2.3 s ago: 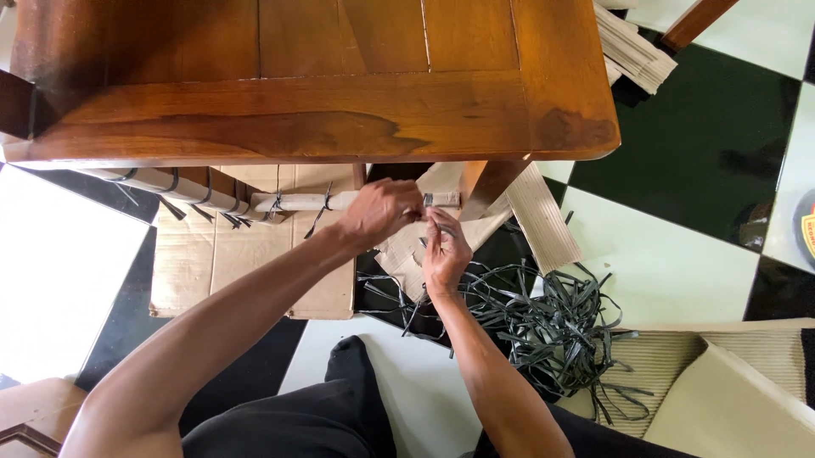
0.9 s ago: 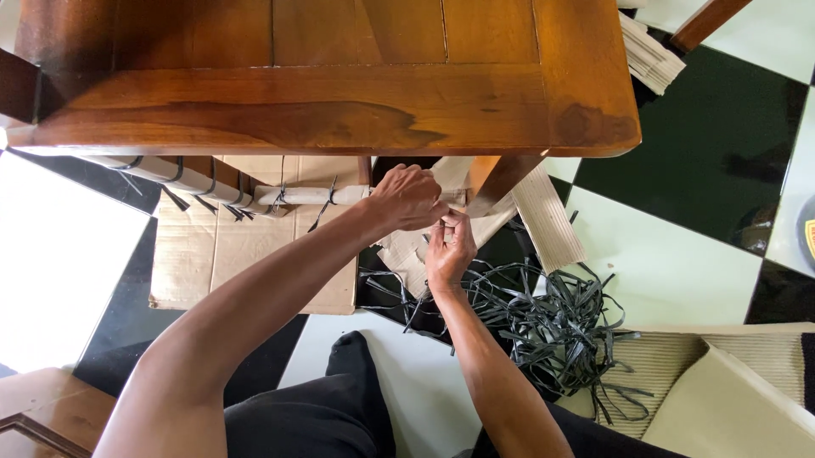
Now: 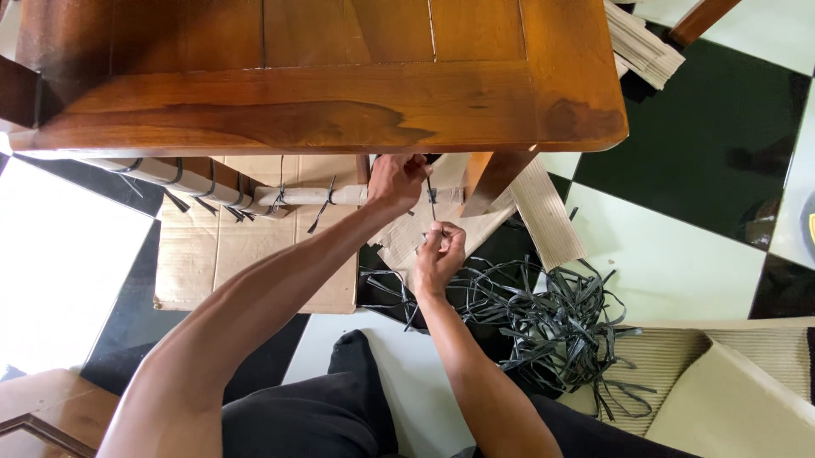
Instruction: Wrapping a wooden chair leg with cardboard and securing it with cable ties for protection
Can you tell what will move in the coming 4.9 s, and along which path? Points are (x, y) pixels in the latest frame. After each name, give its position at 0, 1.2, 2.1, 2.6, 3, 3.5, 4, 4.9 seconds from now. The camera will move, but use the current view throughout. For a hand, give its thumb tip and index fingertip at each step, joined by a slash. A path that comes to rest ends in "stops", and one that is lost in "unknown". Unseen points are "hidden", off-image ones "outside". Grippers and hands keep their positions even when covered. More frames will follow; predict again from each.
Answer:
black plastic tie strip: (430, 196) (429, 193) (444, 204) (444, 203) (441, 207) (445, 204) (442, 202) (438, 193)
left hand: (430, 171)/(424, 170) (422, 192)/(427, 188) (430, 187)/(434, 189) (435, 194)/(431, 193) (436, 192)/(435, 196) (435, 195)/(434, 195) (435, 198)/(437, 196) (431, 198)/(423, 200)
right hand: (433, 221)/(433, 227) (431, 210)/(413, 207) (430, 211)/(432, 207) (435, 207)/(435, 206) (432, 209)/(430, 209) (441, 202)/(450, 206) (433, 206)/(439, 201) (433, 205)/(431, 202)

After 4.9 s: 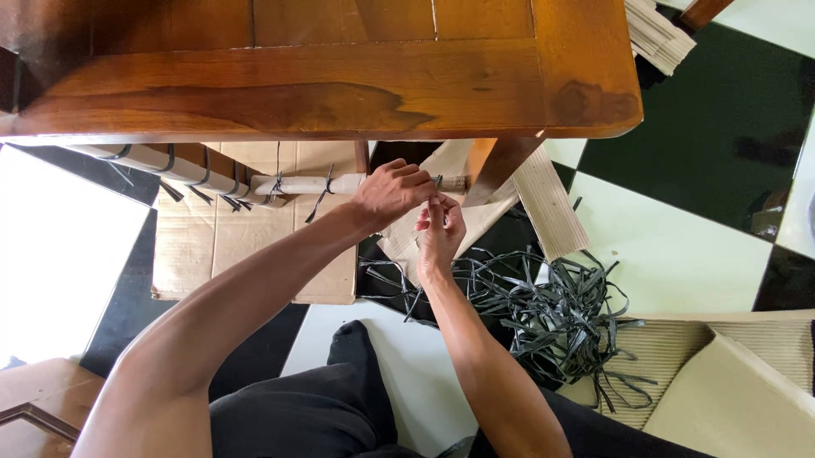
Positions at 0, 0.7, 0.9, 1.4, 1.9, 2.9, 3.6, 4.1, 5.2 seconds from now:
left hand: (430, 191)/(422, 194) (426, 187)/(422, 186) (424, 185)/(421, 184) (422, 182)/(418, 183) (406, 194)/(409, 185) (378, 314)/(376, 307) (373, 312)/(375, 309) stops
right hand: (432, 199)/(430, 195) (436, 205)/(435, 202) (438, 207)/(436, 204) (435, 208)/(433, 207) (394, 246)/(393, 244) (528, 274)/(525, 273) (530, 263)/(527, 257) (531, 269)/(527, 261) (532, 270)/(527, 261)

